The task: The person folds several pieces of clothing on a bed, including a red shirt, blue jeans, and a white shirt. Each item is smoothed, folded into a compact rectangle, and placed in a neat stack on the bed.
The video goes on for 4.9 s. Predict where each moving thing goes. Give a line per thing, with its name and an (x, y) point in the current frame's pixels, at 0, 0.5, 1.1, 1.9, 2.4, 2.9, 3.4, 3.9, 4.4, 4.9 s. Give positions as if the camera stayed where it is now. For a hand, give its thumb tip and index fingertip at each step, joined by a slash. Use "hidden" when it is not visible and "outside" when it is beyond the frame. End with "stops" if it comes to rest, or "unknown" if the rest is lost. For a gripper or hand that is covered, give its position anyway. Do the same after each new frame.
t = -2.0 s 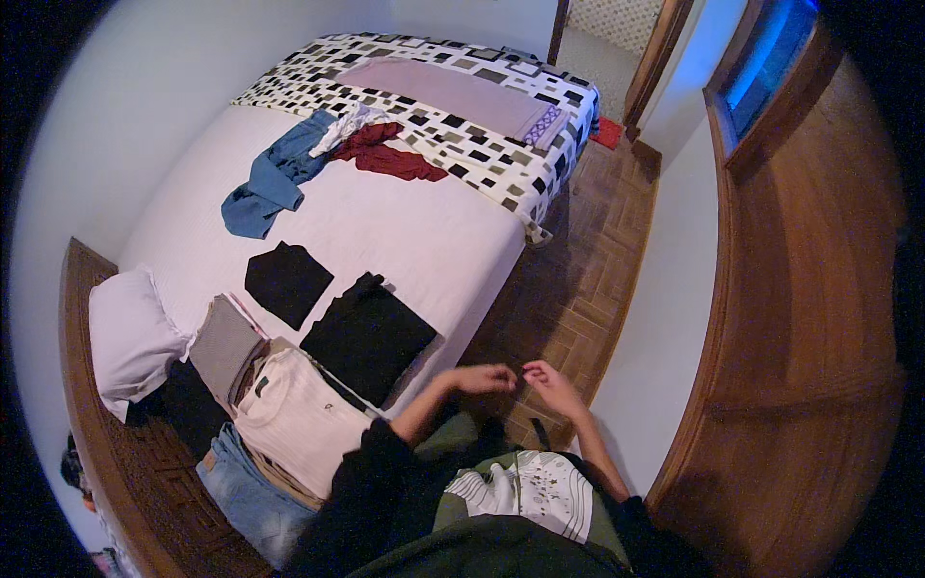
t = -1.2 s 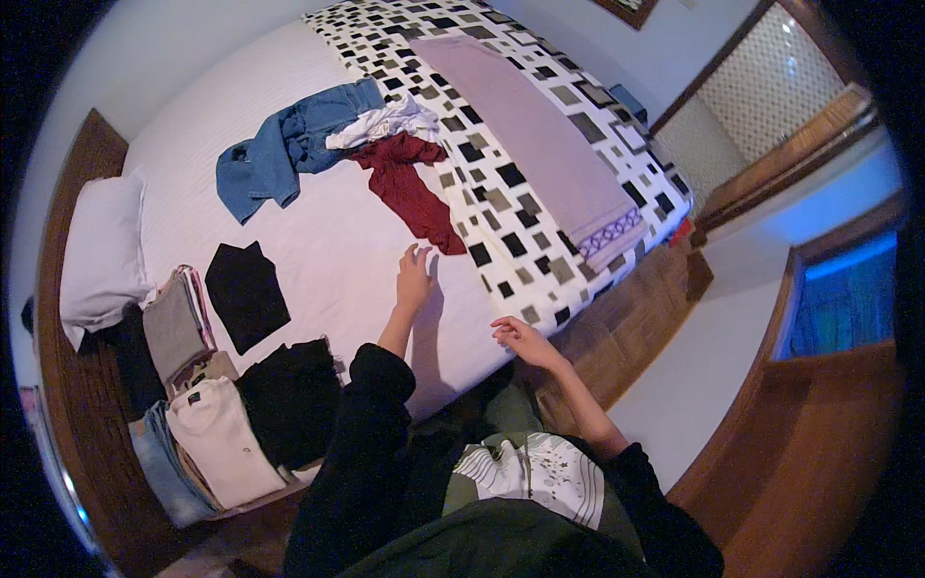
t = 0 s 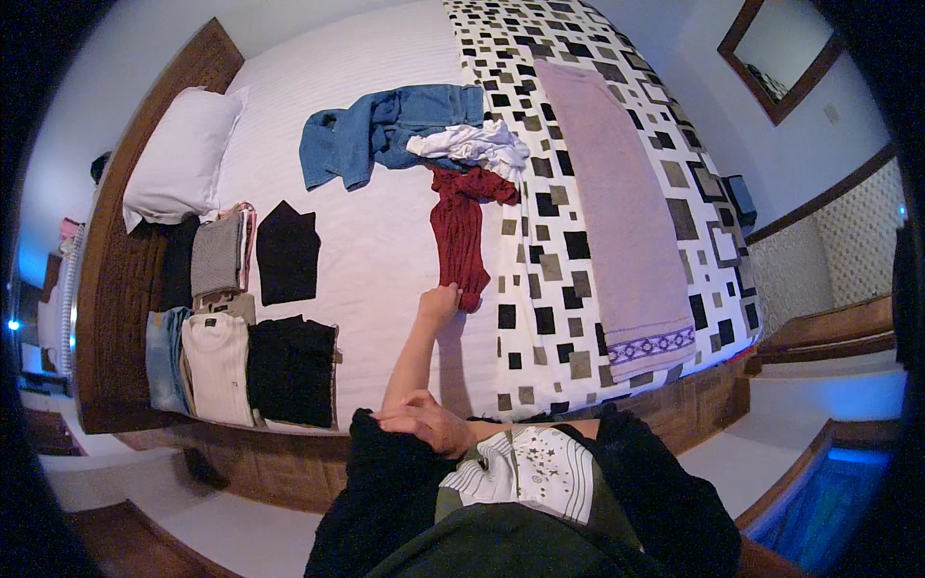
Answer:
red shirt: (458, 234) (445, 244) (380, 254) (443, 285) (459, 308) (464, 302) (467, 295) (451, 279) (456, 281) (456, 289)
left hand: (462, 292)/(450, 294) (432, 298)/(435, 290) (221, 194)/(224, 180) (342, 359)/(349, 341) (375, 399)/(374, 387) (371, 279)/(364, 267) (382, 232)/(379, 228) (360, 218)/(358, 213) (366, 212)/(362, 205) (386, 377)/(376, 379)
right hand: (402, 444)/(382, 415) (463, 282)/(455, 262) (570, 206)/(559, 199) (585, 330)/(583, 315) (568, 365)/(563, 355) (546, 251)/(543, 246) (542, 241)/(542, 234) (567, 233)/(567, 233) (563, 220)/(567, 222) (560, 349)/(572, 359)

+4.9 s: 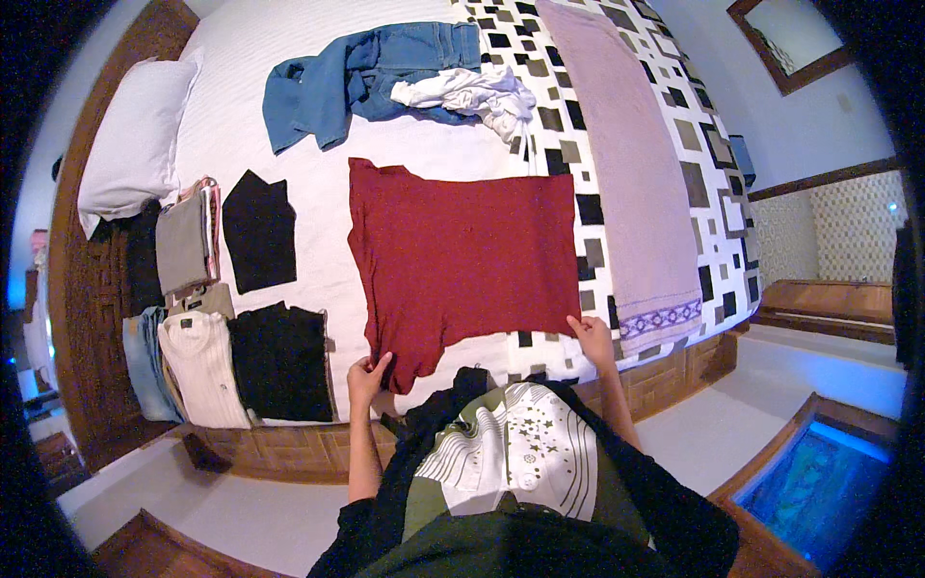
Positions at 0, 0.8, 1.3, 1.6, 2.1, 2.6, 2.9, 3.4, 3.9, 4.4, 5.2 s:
red shirt: (460, 260) (461, 230) (461, 228) (464, 233) (461, 237) (462, 241) (462, 242) (464, 253) stops
left hand: (385, 355)/(374, 356) (332, 242)/(332, 231) (363, 272)/(359, 280) (348, 293)/(345, 297) (350, 289)/(349, 296) (348, 275)/(337, 275) (360, 196)/(350, 190) (343, 265)/(347, 260) (355, 238)/(349, 241) (345, 220)/(339, 221) (366, 216)/(363, 218)
right hand: (570, 318)/(581, 327) (584, 230)/(577, 228) (567, 265)/(571, 278) (584, 269)/(580, 275) (579, 267)/(579, 278) (583, 237)/(590, 231) (560, 199)/(561, 178) (583, 222)/(582, 216) (579, 219)/(587, 228) (575, 215)/(579, 220) (582, 204)/(575, 212)

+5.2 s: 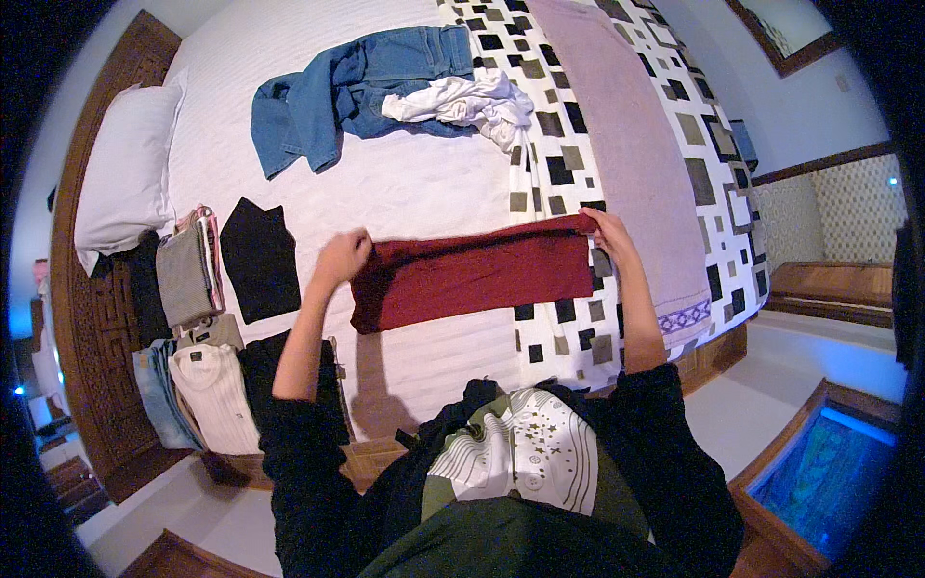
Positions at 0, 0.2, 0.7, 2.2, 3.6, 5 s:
left hand: (367, 239)/(364, 240) (354, 193)/(349, 181) (384, 290)/(374, 282) (374, 339)/(373, 331) (359, 291)/(352, 286) (353, 269)/(349, 272)
right hand: (587, 212)/(580, 220) (584, 195)/(577, 197) (574, 266)/(581, 255) (591, 300)/(590, 295) (585, 278)/(592, 276) (583, 240)/(588, 238)

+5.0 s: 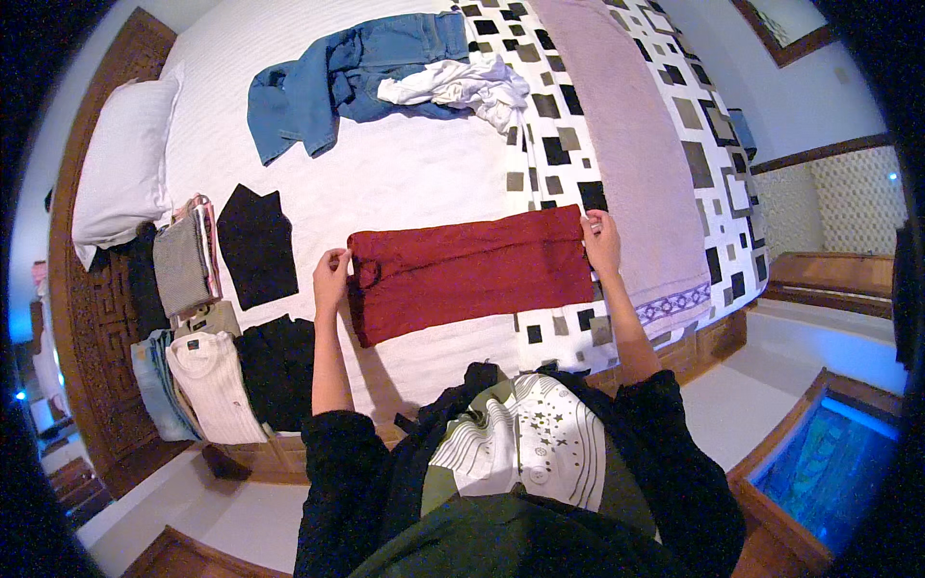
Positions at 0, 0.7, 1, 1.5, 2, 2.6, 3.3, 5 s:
left hand: (349, 254)/(345, 256) (376, 266)/(363, 244) (363, 299)/(373, 291) (350, 231)/(344, 237) (383, 240)/(376, 232) (354, 234)/(339, 226) (361, 231)/(358, 231) (357, 309)/(347, 308)
right hand: (580, 220)/(585, 218) (576, 213)/(586, 208) (586, 225)/(593, 218) (565, 201)/(575, 200) (550, 210)/(559, 202) (564, 205)/(575, 205) (557, 203)/(561, 197) (589, 275)/(598, 268)

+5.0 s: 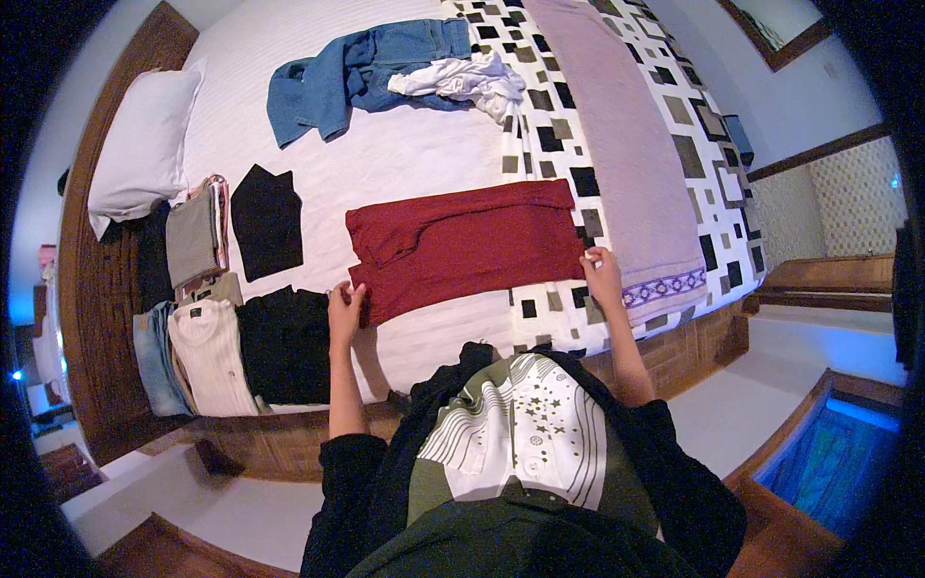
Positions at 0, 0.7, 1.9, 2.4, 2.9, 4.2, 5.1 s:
red shirt: (465, 244) (462, 241) (467, 244) (467, 243) (529, 238) (502, 240) (441, 275)
left hand: (358, 285)/(348, 285) (368, 309)/(370, 311) (365, 249)/(358, 255) (361, 222)/(356, 224) (534, 165)/(533, 158) (429, 233)/(425, 212) (384, 235)/(374, 225)
right hand: (584, 259)/(593, 252) (426, 307)/(425, 295) (477, 306)/(474, 289) (386, 301)/(380, 286) (530, 285)/(540, 275) (571, 280)/(575, 258) (491, 228)/(496, 231)

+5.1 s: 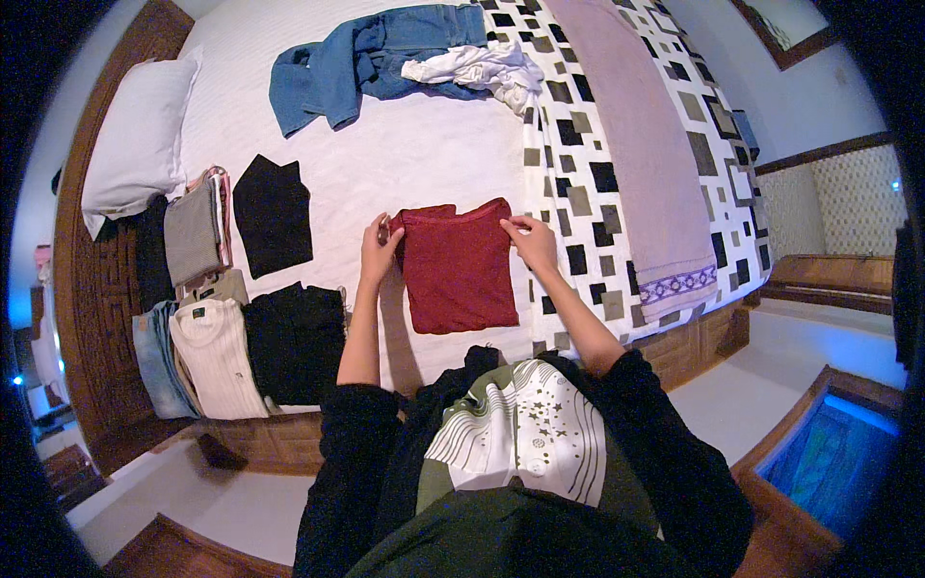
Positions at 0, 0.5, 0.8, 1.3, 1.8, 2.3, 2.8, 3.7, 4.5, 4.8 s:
red shirt: (457, 269) (460, 267) (459, 265) (461, 271) (464, 271) (462, 273) (461, 268) (379, 358) (231, 415) (196, 369)
left hand: (398, 227)/(388, 217) (407, 286)/(402, 284) (407, 306)/(404, 306) (418, 309)/(405, 300) (405, 222)/(398, 221) (393, 226)/(386, 231) (411, 236)/(411, 231) (338, 401)/(321, 378) (198, 427)/(192, 416) (165, 391)/(159, 378)
right hand: (510, 222)/(514, 224) (518, 252)/(528, 253) (508, 319)/(517, 322) (524, 309)/(531, 301) (511, 202)/(514, 200) (513, 209)/(525, 208) (498, 222)/(503, 234) (451, 347)/(438, 327) (252, 409)/(249, 399) (212, 354)/(210, 341)

